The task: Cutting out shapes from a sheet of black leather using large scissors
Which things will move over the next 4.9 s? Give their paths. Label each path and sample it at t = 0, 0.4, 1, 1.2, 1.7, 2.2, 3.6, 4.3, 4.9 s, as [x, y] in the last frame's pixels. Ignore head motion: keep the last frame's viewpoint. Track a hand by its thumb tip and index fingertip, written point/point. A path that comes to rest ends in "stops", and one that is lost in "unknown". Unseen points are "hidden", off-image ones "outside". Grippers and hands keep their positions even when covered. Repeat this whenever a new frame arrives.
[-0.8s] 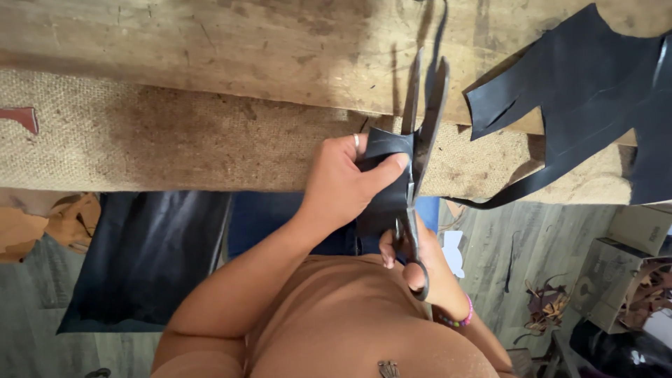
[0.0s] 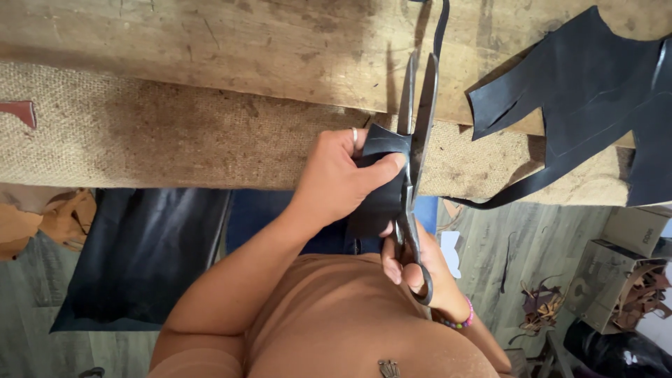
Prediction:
large metal scissors: [411, 184] [407, 178] [417, 178] [419, 176] [409, 178] [408, 180] [406, 190] [396, 197] [399, 200]
small black leather piece: [382, 181] [383, 158] [392, 157] [394, 157] [382, 155] [378, 159] [370, 172] [354, 174] [355, 178]
left hand: [394, 158]/[390, 162] [401, 151]/[394, 160] [397, 153]/[390, 166] [399, 151]/[394, 165] [393, 154]/[382, 168] [397, 171]/[378, 186] [393, 181]/[372, 192] [374, 182]/[323, 175] [368, 199]/[324, 193]
right hand: [415, 284]/[382, 234] [391, 279]/[375, 223] [417, 286]/[371, 218] [416, 283]/[373, 220] [404, 286]/[372, 233] [412, 295]/[373, 225] [417, 303]/[374, 233] [417, 297]/[382, 254] [421, 293]/[386, 254]

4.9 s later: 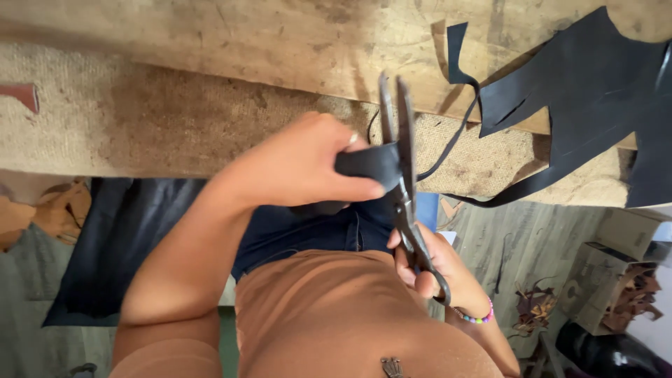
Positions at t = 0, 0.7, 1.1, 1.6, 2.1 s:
large metal scissors: [405, 193] [415, 159] [409, 167] [413, 160] [413, 162]
small black leather piece: [363, 170] [369, 132] [353, 126] stops
left hand: [376, 191]/[332, 184] [415, 201]/[396, 111] [399, 144]/[379, 136] [403, 143]/[392, 151] [403, 143]/[389, 151]
right hand: [428, 286]/[390, 248] [407, 251]/[377, 211] [404, 269]/[373, 215] [412, 263]/[377, 209] [407, 269]/[383, 221]

